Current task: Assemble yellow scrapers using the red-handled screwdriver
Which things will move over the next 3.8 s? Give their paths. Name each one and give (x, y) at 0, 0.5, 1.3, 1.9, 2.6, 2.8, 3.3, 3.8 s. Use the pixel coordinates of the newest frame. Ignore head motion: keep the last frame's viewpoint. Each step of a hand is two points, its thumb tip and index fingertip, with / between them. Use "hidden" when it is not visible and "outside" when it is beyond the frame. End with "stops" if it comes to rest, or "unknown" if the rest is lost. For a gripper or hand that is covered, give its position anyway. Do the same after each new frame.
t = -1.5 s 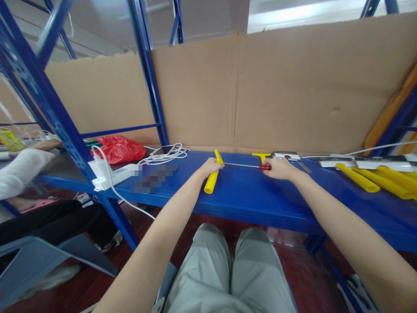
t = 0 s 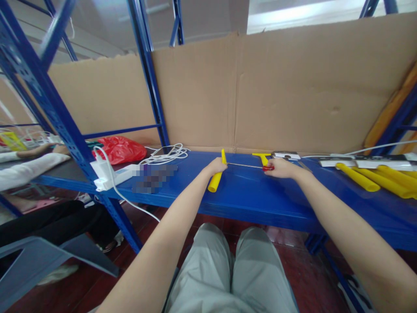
yellow T-shaped scraper handle: (218, 173) (219, 173) (219, 173) (219, 172) (218, 172) (224, 171) (244, 174) (245, 175)
left hand: (223, 169)/(226, 168) (225, 168)/(227, 167) (225, 167)/(227, 166) (225, 168)/(226, 166) (225, 168)/(227, 167) (232, 165)/(234, 165) (252, 168)/(255, 168) (253, 169)/(257, 169)
right hand: (266, 171)/(268, 173) (269, 172)/(269, 174) (268, 172)/(271, 173) (268, 171)/(270, 171) (261, 177)/(264, 177) (256, 173)/(257, 173) (257, 161)/(258, 162) (258, 163)/(258, 164)

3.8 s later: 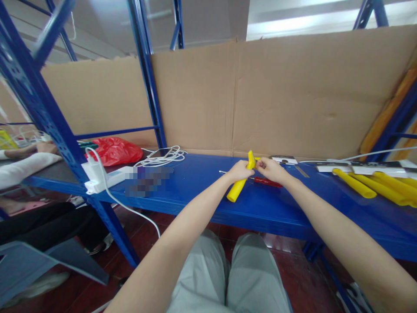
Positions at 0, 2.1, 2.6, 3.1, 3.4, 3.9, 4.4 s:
yellow T-shaped scraper handle: (242, 179) (239, 181) (240, 182) (246, 181) (272, 170) hidden hidden
left hand: (251, 173)/(254, 173) (250, 174)/(250, 174) (250, 175)/(251, 174) (258, 171)/(259, 172) (279, 157)/(282, 161) unknown

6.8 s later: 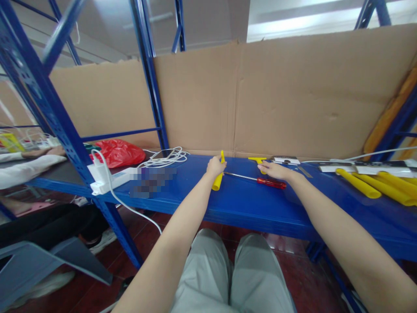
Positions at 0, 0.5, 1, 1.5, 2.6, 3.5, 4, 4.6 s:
red-handled screwdriver: (257, 180) (257, 180) (256, 179) (259, 163) (259, 163) (262, 163) (262, 165) (263, 166)

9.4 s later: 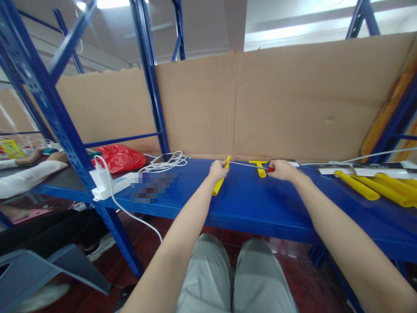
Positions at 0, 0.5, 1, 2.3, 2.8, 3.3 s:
yellow T-shaped scraper handle: (222, 177) (221, 177) (225, 176) (233, 178) (230, 178) (229, 178)
red-handled screwdriver: (264, 169) (264, 169) (256, 181) (251, 182) stops
left hand: (227, 170)/(228, 165) (227, 170)/(229, 165) (233, 169)/(235, 161) (242, 174)/(247, 166) (239, 172)/(241, 163) (238, 173)/(241, 164)
right hand: (269, 173)/(269, 173) (270, 174)/(270, 173) (260, 185)/(261, 184) (248, 169)/(249, 173) (291, 169)/(289, 170) (300, 175)/(298, 175)

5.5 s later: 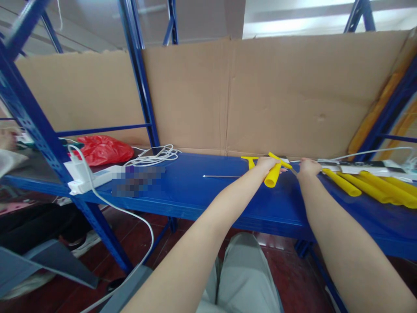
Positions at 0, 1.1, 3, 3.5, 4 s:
yellow T-shaped scraper handle: (275, 170) (221, 167) (224, 171) stops
thin metal scraper blade: hidden hidden (289, 154) (295, 166) hidden
left hand: (281, 162)/(280, 160) (229, 165)/(241, 161) (232, 171)/(245, 168) stops
right hand: (300, 161)/(298, 155) (276, 175)/(276, 178) (286, 156)/(283, 160) (302, 166)/(300, 168) unknown

